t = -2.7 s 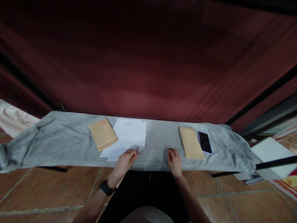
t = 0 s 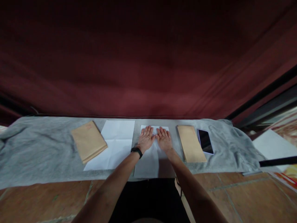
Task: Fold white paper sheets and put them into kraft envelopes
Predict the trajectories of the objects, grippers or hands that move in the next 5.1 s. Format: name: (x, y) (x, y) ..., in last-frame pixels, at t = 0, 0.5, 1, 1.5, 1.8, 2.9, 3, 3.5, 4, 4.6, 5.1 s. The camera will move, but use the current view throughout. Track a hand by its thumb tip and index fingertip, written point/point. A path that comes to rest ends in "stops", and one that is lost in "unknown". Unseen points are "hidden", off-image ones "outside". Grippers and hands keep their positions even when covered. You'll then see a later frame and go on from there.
left hand: (153, 136)/(152, 129) (148, 135)/(143, 127) (157, 157)/(158, 147) (156, 168)/(157, 157) (155, 180)/(156, 164) (141, 151)/(138, 141) (140, 151)/(137, 140) (139, 154)/(139, 141) (153, 155)/(155, 143) (148, 148)/(143, 138) (148, 148)/(144, 138)
right hand: (157, 136)/(158, 130) (163, 133)/(166, 127) (159, 154)/(158, 145) (165, 162)/(167, 151) (168, 165)/(170, 154) (173, 154)/(170, 154) (172, 151)/(169, 152) (172, 153)/(171, 147) (151, 147)/(149, 141) (160, 148)/(163, 139) (167, 151)/(170, 142)

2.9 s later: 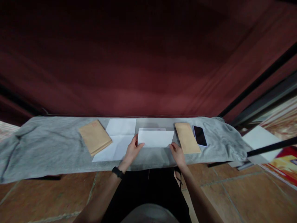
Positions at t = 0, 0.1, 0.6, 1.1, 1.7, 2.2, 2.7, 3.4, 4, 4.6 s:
left hand: (143, 144)/(140, 135) (142, 144)/(139, 135) (141, 147)/(141, 136) (154, 148)/(155, 137) (149, 142)/(145, 134) (149, 141)/(145, 134) (160, 141)/(157, 134) (152, 139)/(152, 132) (148, 138)/(146, 131) (146, 141)/(143, 134)
right hand: (171, 146)/(168, 147) (170, 144)/(168, 145) (170, 146)/(169, 141) (152, 141)/(150, 136) (159, 141)/(162, 134) (166, 144)/(168, 137) (166, 144)/(169, 136) (154, 138)/(154, 133) (160, 138)/(163, 132) (167, 143)/(169, 136)

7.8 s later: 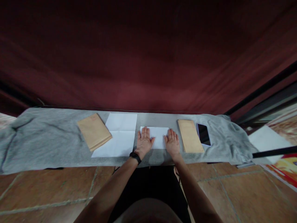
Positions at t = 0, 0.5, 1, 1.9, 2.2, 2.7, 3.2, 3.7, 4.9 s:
white paper sheet: (155, 138) (155, 137) (155, 138) (157, 146) (158, 143) stops
left hand: (153, 138)/(148, 129) (146, 142)/(143, 134) (142, 141)/(140, 131) (144, 153)/(147, 150) (147, 145)/(146, 137) (156, 145)/(158, 138) (153, 143)/(150, 134) (149, 144)/(147, 135) (149, 144)/(148, 136)
right hand: (166, 137)/(169, 130) (172, 143)/(174, 136) (161, 153)/(161, 144) (165, 157)/(161, 153) (167, 151)/(166, 150) (159, 148)/(159, 140) (163, 147)/(166, 139) (169, 149)/(170, 141) (161, 154)/(166, 145)

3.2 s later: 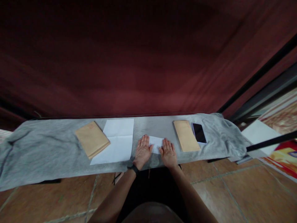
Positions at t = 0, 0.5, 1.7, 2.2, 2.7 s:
right hand: (161, 149)/(164, 141) (166, 150)/(167, 142) (160, 156)/(164, 146) (163, 149)/(160, 143) (164, 147)/(163, 143)

